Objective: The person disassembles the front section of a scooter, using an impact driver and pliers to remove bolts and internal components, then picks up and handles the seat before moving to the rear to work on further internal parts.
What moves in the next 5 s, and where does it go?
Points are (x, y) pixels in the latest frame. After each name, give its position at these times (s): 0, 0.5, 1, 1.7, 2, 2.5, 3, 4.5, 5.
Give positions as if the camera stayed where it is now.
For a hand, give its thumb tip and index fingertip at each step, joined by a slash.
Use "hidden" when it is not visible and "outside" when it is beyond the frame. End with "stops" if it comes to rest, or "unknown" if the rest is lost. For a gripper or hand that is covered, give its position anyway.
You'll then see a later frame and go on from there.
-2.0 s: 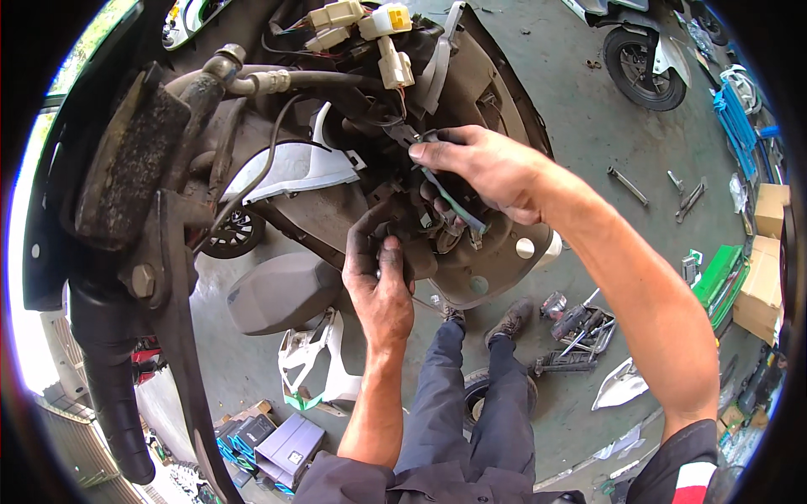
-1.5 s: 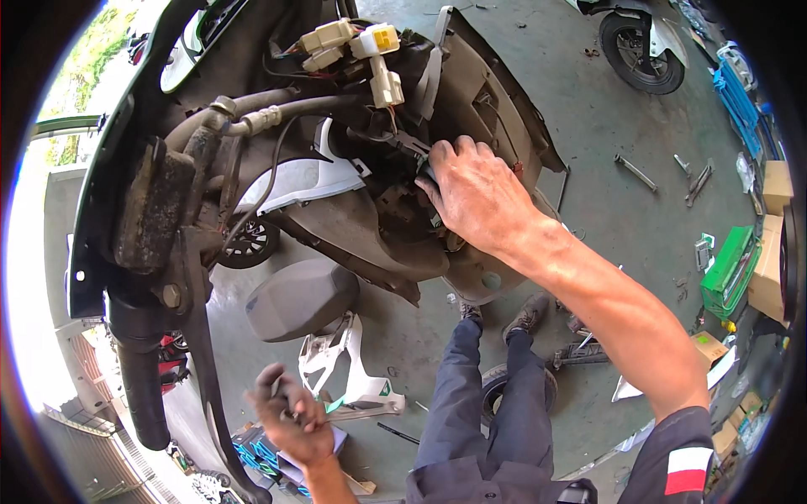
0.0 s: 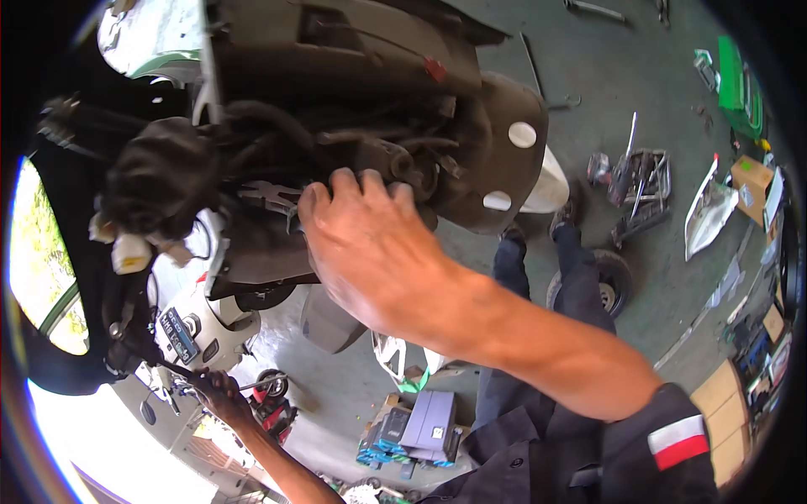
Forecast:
green and black handled pliers: (285, 204) (279, 114) (274, 132) (268, 154) (264, 171) (272, 189) (270, 184) (282, 141) (287, 156)
black scooter handlebar assembly: (95, 208) (87, 208) (79, 209) (78, 256) (77, 275) (70, 186) stops
right hand: (324, 240)/(338, 213) (394, 144)/(395, 134) (315, 141)/(318, 124) (330, 152)/(333, 140) (338, 191)/(326, 169) (354, 208)/(341, 183) (341, 210)/(335, 180) (308, 156)/(350, 146) (276, 165)/(313, 183)

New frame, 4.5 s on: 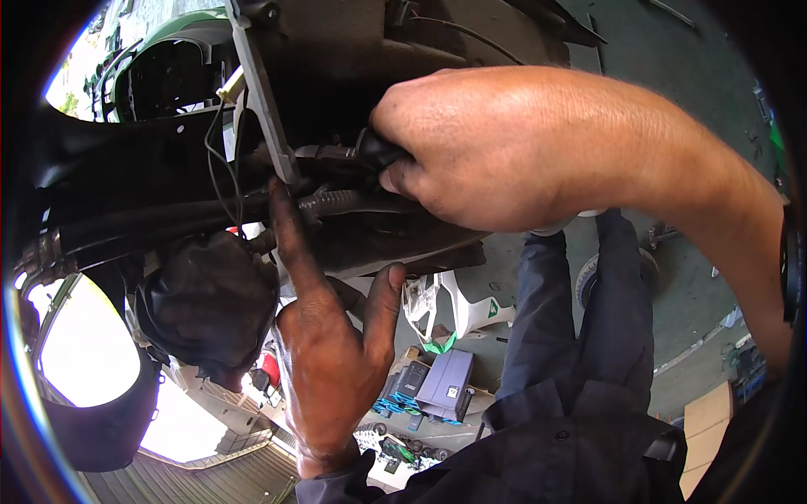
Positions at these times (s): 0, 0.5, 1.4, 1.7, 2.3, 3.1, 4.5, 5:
green and black handled pliers: (359, 151) (366, 171) (377, 176) (395, 189) (388, 184) (381, 171) (348, 212) (373, 185)
black scooter handlebar assembly: (95, 233) (95, 233) (95, 233) (95, 233) (95, 233) (95, 233) (124, 247) (111, 270)
left hand: (390, 267)/(274, 181) (389, 257)/(272, 172) (404, 255)/(272, 184) (397, 253)/(270, 181) (408, 249)/(279, 178) (397, 184)/(291, 154) (353, 242)/(297, 206) (388, 248)/(279, 192)
right hand: (398, 181)/(438, 161) (360, 192)/(392, 197) (386, 205)/(422, 191) (363, 199)/(385, 213) (431, 145)/(440, 195) (445, 108)/(456, 167) (330, 233)/(355, 251) (369, 221)/(411, 212)

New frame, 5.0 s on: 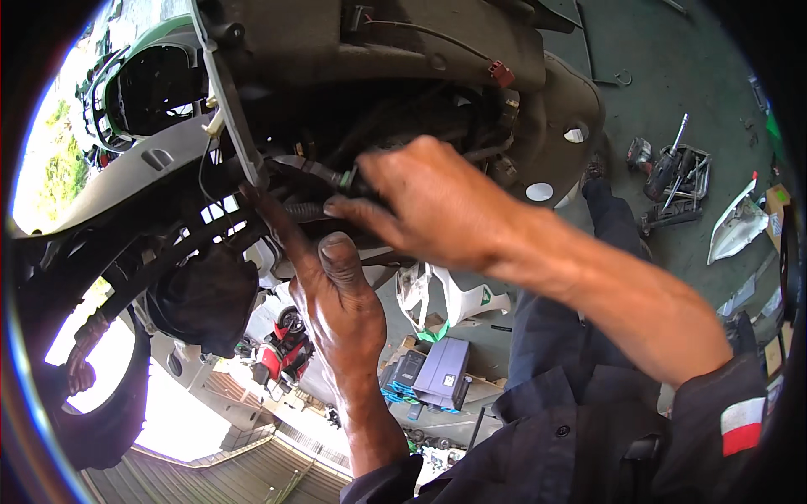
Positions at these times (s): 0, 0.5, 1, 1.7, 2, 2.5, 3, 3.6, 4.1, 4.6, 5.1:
green and black handled pliers: (338, 180) (335, 163) (331, 139) (333, 159) (319, 176) (324, 183) (310, 186) (306, 195) (311, 185) (315, 183) (315, 180)
black scooter handlebar assembly: (107, 271) (101, 281) (103, 286) (67, 276) (46, 273) (46, 273) (29, 277) (37, 297) (42, 330) hidden hidden
left hand: (341, 239)/(253, 192) (352, 222)/(256, 183) (339, 211)/(251, 181) (282, 187)/(223, 142) (320, 217)/(302, 195) (304, 208)/(252, 171) (246, 206)/(234, 181) (253, 176)/(245, 160) (251, 197)/(245, 163) (251, 198)/(243, 167) (258, 203)/(250, 169)
right hand: (334, 214)/(377, 203) (353, 197)/(393, 178) (376, 143)/(394, 124) (372, 169)/(374, 140) (365, 212)/(368, 181) (345, 219)/(363, 195) (335, 224)/(356, 190) (325, 234)/(345, 209) (338, 224)/(350, 217) (326, 216)/(363, 210) (350, 210)/(360, 198)

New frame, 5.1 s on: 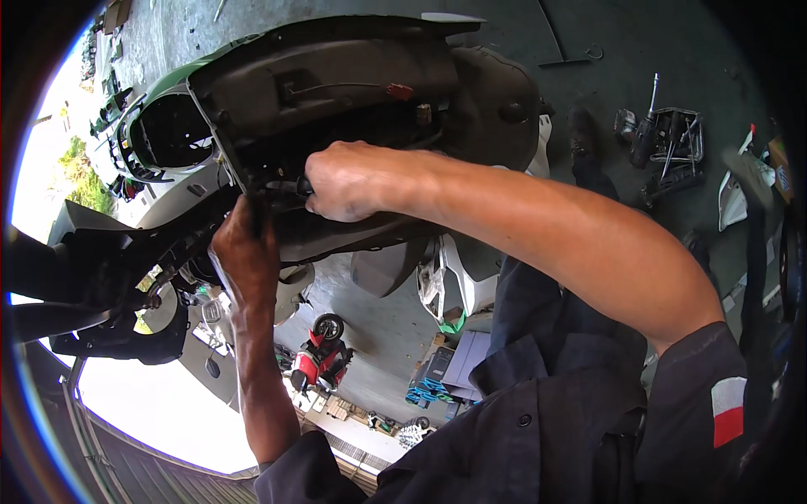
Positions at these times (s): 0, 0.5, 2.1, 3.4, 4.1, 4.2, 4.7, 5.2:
green and black handled pliers: (293, 189) (269, 179) (270, 184) (351, 330) hidden hidden hidden (265, 444)
black scooter handlebar assembly: (113, 271) (113, 271) (113, 271) (113, 271) (193, 242) (190, 244) (185, 232) (167, 247)
left hand: (262, 208)/(255, 187) (266, 216)/(262, 203) (274, 223)/(269, 209) (308, 335)/(328, 320) (225, 384)/(229, 377) (222, 389)/(226, 381) (208, 417)/(209, 402) (213, 424)/(212, 400)
right hand: (314, 205)/(326, 197) (311, 191)/(309, 191) (313, 177)/(319, 174) (367, 266)/(357, 240) (320, 203)/(312, 189) (323, 206)/(314, 192) (290, 193)/(281, 181) (287, 169)/(272, 167)

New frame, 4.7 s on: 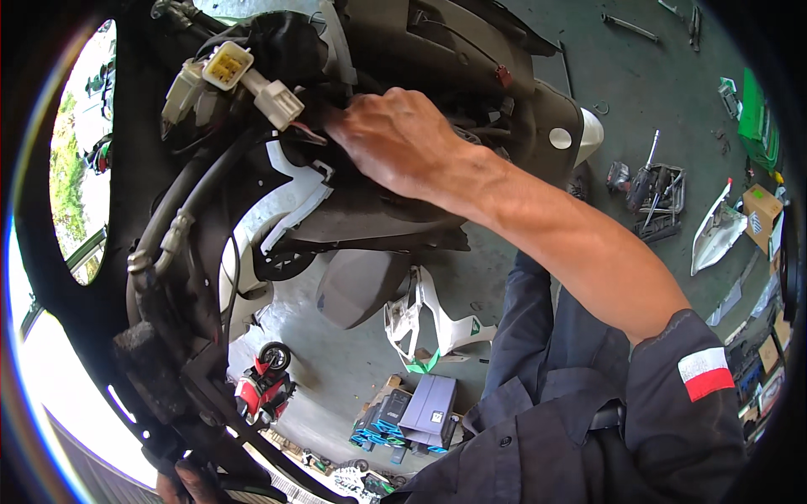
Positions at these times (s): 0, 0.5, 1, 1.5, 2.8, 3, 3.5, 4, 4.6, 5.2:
green and black handled pliers: hidden outside (215, 441) (216, 427) (246, 500) outside outside outside (232, 446) outside
black scooter handlebar assembly: (170, 170) (153, 162) (164, 184) (181, 178) (166, 165) (164, 149) (177, 146) (182, 159) (179, 107) (141, 81)
left hand: (155, 448)/(154, 426) (167, 467)/(163, 426) (185, 411)/(198, 407) (184, 402)/(198, 397) (199, 457)/(195, 424) (205, 458)/(201, 428) (204, 453)/(208, 427) (203, 455)/(211, 428) (152, 413)/(157, 377) unknown
right hand: (340, 149)/(330, 133) (352, 115)/(326, 111) (355, 150)/(342, 129) (383, 104)/(353, 97) (377, 156)/(326, 126) (346, 143)/(324, 134) (352, 149)/(334, 138) (379, 167)/(362, 161) (649, 294)/(656, 289) (630, 338)/(632, 333)

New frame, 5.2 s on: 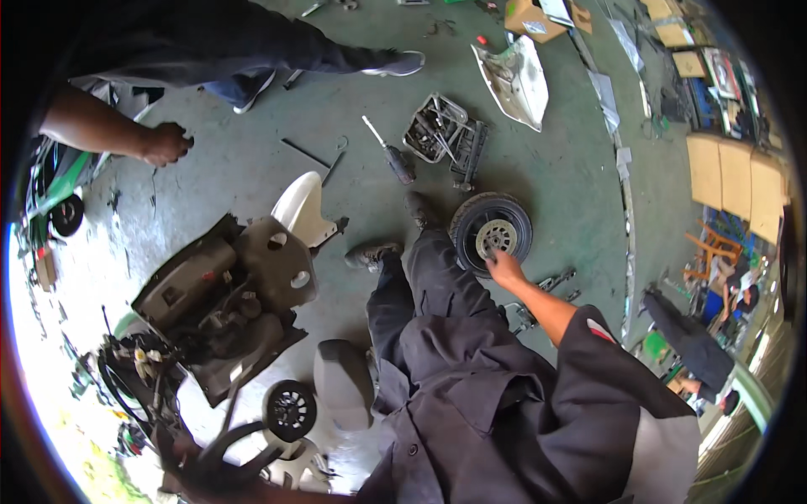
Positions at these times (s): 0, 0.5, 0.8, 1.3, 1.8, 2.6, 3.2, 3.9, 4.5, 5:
green and black handled pliers: (227, 454) (414, 207) (379, 231) (403, 173) (421, 134) hidden hidden hidden hidden hidden
cordless impact driver with socket extension: (398, 163) (398, 163) (398, 163) (398, 164) (397, 160) (413, 191) (365, 256) (289, 188) (211, 220) (220, 215)
metal wrench: (489, 253) (434, 228) (450, 172) (451, 166) (409, 163) hidden hidden (208, 350) stops
black scooter handlebar assembly: (132, 378) (143, 396) stops
left hand: (174, 448)/(170, 417) (379, 188)/(398, 186) (360, 225)/(373, 225) (423, 188)/(416, 186) (420, 162)/(418, 162) (401, 192)/(404, 199) (326, 287)/(343, 255) (202, 336)/(201, 334) (196, 339)/(201, 338) (197, 342)/(201, 341)
right hand: (485, 259)/(488, 252) (444, 231)/(443, 233) (454, 179)/(457, 177) (447, 161)/(448, 166) (427, 177)/(423, 173) (419, 207)/(414, 178) (392, 257)/(360, 240) (318, 239)/(300, 225) (216, 262)/(222, 253) (221, 255)/(236, 247)

